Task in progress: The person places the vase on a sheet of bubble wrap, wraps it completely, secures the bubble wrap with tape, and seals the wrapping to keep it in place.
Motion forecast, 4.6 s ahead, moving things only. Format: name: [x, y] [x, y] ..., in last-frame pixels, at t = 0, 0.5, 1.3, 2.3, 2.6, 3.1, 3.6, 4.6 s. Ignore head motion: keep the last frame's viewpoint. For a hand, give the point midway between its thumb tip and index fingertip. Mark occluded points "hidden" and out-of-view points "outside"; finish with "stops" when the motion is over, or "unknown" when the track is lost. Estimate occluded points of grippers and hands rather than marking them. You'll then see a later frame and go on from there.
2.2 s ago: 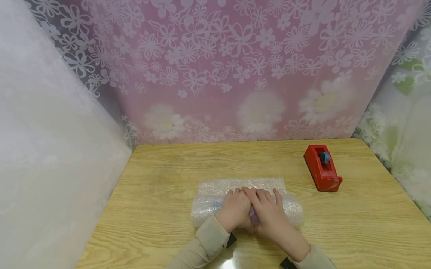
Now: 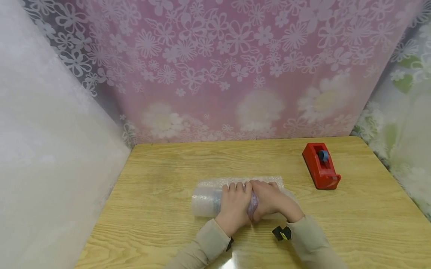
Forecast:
vase rolled in bubble wrap: [245, 200] [245, 199] [244, 206] stops

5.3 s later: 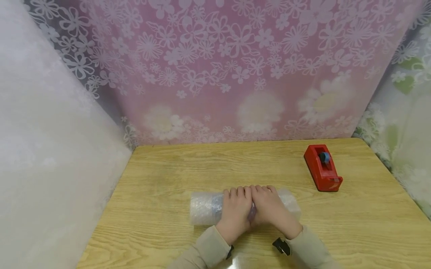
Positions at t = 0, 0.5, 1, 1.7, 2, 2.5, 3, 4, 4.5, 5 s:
left hand: [253, 205] [256, 203] [258, 212] [258, 213] [258, 213] [259, 214] [259, 213] [256, 214] [256, 211] [257, 209]

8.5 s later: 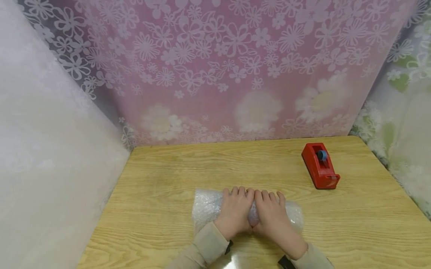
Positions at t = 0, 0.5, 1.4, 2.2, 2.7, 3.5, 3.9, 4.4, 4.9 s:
vase rolled in bubble wrap: [247, 212] [247, 212] [247, 212] [247, 211] [248, 210] [248, 210] [248, 209] [246, 206] [246, 201]
left hand: [256, 211] [257, 210] [257, 211] [259, 211] [259, 212] [257, 211] [255, 209] [252, 206] [252, 204]
right hand: [256, 211] [256, 209] [258, 211] [258, 212] [260, 209] [259, 204] [256, 208] [252, 204] [255, 202]

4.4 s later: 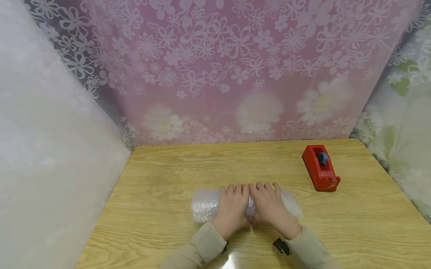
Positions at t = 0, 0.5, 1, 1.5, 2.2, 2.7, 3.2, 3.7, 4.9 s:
vase rolled in bubble wrap: [246, 206] [246, 202] [246, 201] [244, 192] [243, 190] stops
left hand: [252, 206] [253, 204] [253, 203] [254, 194] [254, 191] stops
right hand: [253, 204] [255, 202] [255, 199] [254, 193] [254, 189] [269, 168] [351, 178] [345, 181] [336, 180]

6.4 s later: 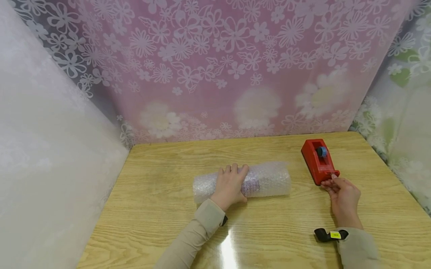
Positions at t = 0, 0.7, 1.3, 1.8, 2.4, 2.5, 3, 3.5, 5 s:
strip of clear tape: [330, 170] [320, 178] [262, 181] [249, 182] [247, 182] [247, 182] [246, 183] [246, 184] [246, 179]
right hand: [335, 175] [323, 172] [268, 171] [255, 177] [255, 182] [255, 182] [255, 187] [255, 193] [260, 175]

